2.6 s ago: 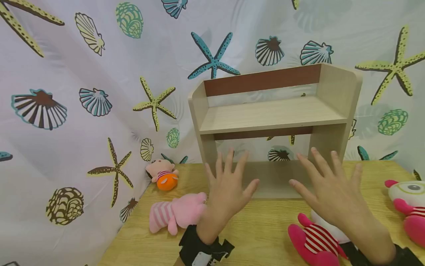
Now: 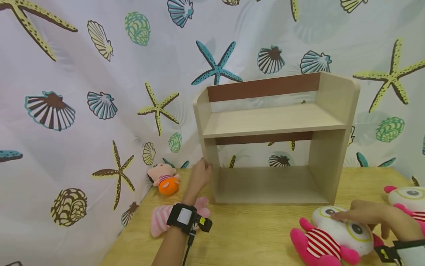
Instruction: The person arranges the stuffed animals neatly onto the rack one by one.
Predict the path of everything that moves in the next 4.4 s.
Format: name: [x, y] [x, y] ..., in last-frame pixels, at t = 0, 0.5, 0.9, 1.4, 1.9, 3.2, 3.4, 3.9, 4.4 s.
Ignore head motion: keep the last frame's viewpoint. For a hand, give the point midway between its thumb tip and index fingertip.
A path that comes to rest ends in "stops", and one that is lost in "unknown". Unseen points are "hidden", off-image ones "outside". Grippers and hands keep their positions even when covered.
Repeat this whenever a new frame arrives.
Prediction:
small pink panda plush with glasses: [332, 236] [329, 235] [322, 232] [304, 215] [288, 197] [266, 178] [262, 175] [251, 171] [247, 169]
right hand: [335, 214] [333, 210] [319, 202] [303, 185] [285, 174] [262, 159] [258, 156] [247, 151] [243, 149]

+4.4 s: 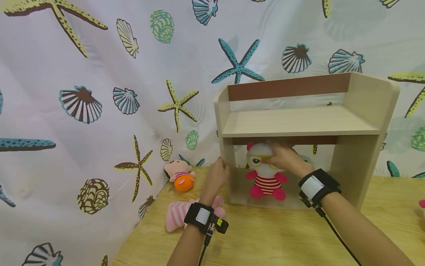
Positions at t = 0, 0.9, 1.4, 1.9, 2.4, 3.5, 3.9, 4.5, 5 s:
small pink panda plush with glasses: [266, 171] [257, 167] [254, 165] [252, 162] stops
right hand: [262, 150] [254, 148] [251, 146] [249, 144] [248, 144] [248, 143] [248, 142] [248, 147] [254, 155]

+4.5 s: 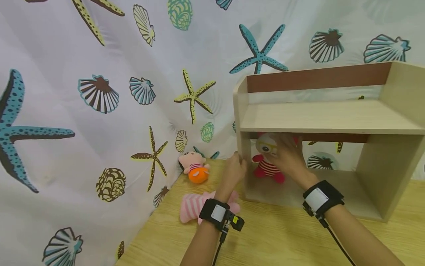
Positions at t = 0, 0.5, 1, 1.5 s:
right hand: [266, 143] [273, 151] [285, 159] [306, 166]

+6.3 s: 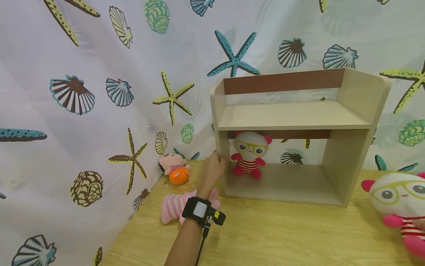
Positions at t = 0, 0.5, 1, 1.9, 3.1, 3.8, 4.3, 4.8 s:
large pink panda plush with glasses: hidden hidden [378, 199] [335, 189] [315, 176] [312, 166] [312, 163] [313, 161]

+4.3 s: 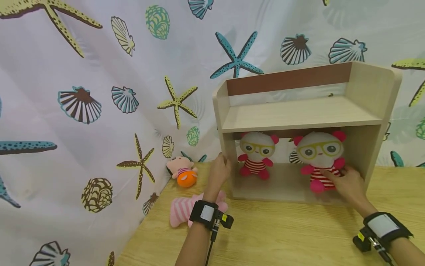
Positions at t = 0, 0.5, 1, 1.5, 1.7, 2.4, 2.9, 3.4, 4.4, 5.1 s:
right hand: [323, 167] [322, 164] [319, 161] [318, 160] [319, 160] [317, 158] [315, 162] [319, 165] [339, 161] [367, 145]

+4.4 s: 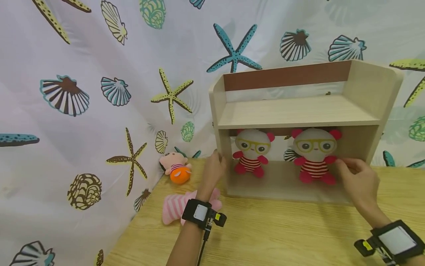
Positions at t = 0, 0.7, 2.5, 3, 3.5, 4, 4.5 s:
light pink striped plush: [181, 206] [181, 206] [181, 206] [181, 206] [194, 205] [193, 202] [193, 201]
right hand: [335, 160] [365, 145] [364, 141] stops

